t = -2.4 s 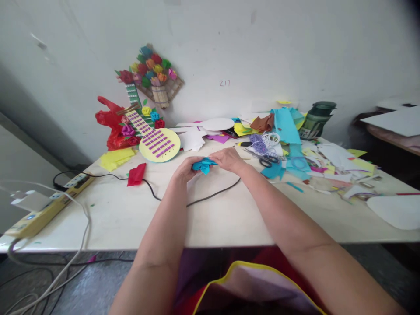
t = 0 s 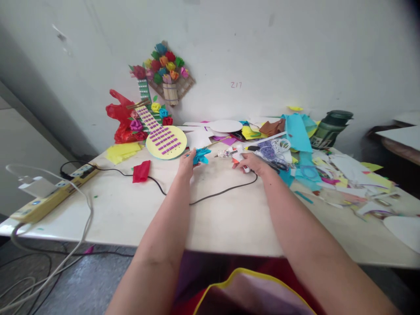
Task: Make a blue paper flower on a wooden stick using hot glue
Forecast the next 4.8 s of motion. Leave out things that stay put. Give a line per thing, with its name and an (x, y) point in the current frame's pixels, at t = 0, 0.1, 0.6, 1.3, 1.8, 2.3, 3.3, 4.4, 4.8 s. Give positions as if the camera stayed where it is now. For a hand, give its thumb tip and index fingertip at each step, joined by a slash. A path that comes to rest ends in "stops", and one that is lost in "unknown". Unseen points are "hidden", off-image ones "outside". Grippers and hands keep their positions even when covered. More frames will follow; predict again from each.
white hot glue gun: (239, 157) (240, 157) (238, 151) (235, 152) (233, 152) (233, 151) (236, 148) (231, 155) (230, 156)
left hand: (197, 146)/(196, 152) (198, 147)/(197, 152) (202, 150)/(201, 156) (205, 150)/(203, 157) (205, 150)/(204, 157) (206, 150)/(204, 157) (205, 151)/(202, 156) (194, 146)/(193, 150) (200, 148)/(199, 151)
right hand: (238, 166)/(234, 164) (239, 165)/(235, 163) (228, 159)/(232, 166) (223, 159)/(229, 167) (222, 159)/(228, 165) (221, 160)/(229, 165) (224, 157)/(232, 162) (235, 161)/(236, 157) (235, 159)/(237, 157)

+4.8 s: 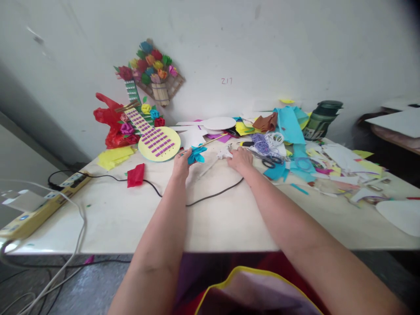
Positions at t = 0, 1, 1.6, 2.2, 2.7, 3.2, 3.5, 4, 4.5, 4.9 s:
blue paper flower: (196, 155) (206, 163) (206, 162) (206, 161) (206, 160) stops
thin wooden stick: (211, 141) (215, 158) (216, 157) hidden hidden hidden hidden hidden hidden hidden
left hand: (193, 147)/(193, 151) (206, 156)/(205, 160) (204, 160)/(206, 157) (202, 159)/(203, 155) (203, 159)/(204, 155) (205, 158)/(202, 153) (204, 158)/(200, 152) (203, 157)/(197, 149) stops
right hand: (230, 156)/(232, 154) (214, 158)/(209, 154) stops

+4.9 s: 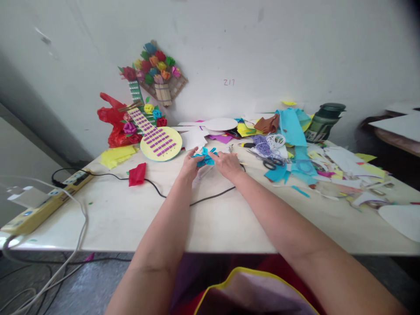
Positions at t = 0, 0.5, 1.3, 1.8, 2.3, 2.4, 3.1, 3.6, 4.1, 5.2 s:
blue paper flower: (207, 157) (207, 157) (206, 157) (206, 157) (205, 157) (205, 157) (196, 154) (202, 154) (206, 151) (210, 153)
thin wooden stick: hidden hidden hidden hidden hidden hidden (218, 154) (217, 150) (216, 147) (218, 145)
left hand: (203, 157)/(198, 147) (203, 157)/(198, 147) (203, 156)/(198, 146) (204, 155)/(198, 147) (204, 154)/(198, 146) (204, 153)/(198, 146) (194, 151)/(189, 146) (199, 151)/(194, 145) (203, 151)/(195, 142) (205, 155)/(198, 144)
right hand: (218, 159)/(208, 153) (218, 158)/(209, 152) (218, 159)/(208, 152) (217, 159)/(208, 154) (216, 158)/(210, 151) (216, 157)/(211, 152) (219, 156)/(221, 155) (218, 152)/(219, 153) (212, 152)/(216, 159) (217, 153)/(223, 156)

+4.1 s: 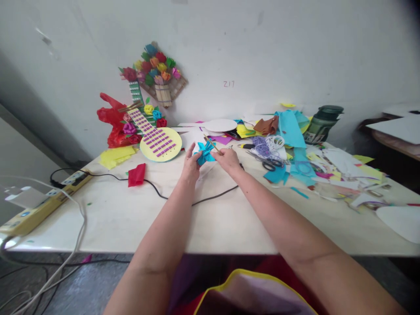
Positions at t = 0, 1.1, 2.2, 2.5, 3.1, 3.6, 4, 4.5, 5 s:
blue paper flower: (205, 152) (209, 154) (211, 167) (212, 168) (210, 159) (208, 158) (209, 163) (210, 165) (211, 167)
left hand: (202, 152)/(195, 143) (205, 156)/(198, 145) (206, 159)/(209, 157) (207, 164)/(209, 158) (204, 160)/(203, 153) (203, 156)/(201, 145) (209, 160)/(208, 147) (210, 161)/(213, 153) (210, 162)/(214, 155)
right hand: (211, 153)/(216, 160) (216, 154)/(222, 157) (213, 161)/(213, 159) (214, 161)/(213, 159) (216, 150)/(220, 156) (219, 156)/(217, 150) (218, 158)/(217, 153) (219, 156)/(219, 155) (218, 154)/(217, 154)

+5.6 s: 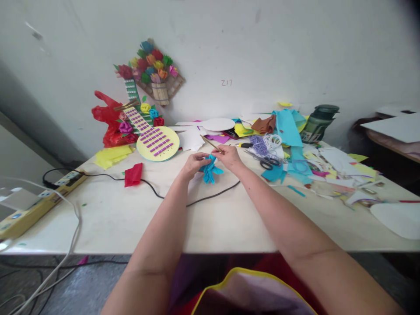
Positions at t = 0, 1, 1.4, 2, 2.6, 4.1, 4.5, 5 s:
thin wooden stick: (214, 146) (213, 144) (214, 141) (214, 143) (212, 144) (214, 157) stops

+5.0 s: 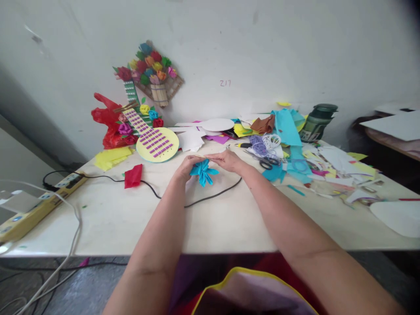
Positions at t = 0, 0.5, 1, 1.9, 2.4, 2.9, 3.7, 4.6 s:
thin wooden stick: (210, 158) (210, 159) (209, 159) (210, 159) (210, 158) (210, 158) (238, 161) (238, 162)

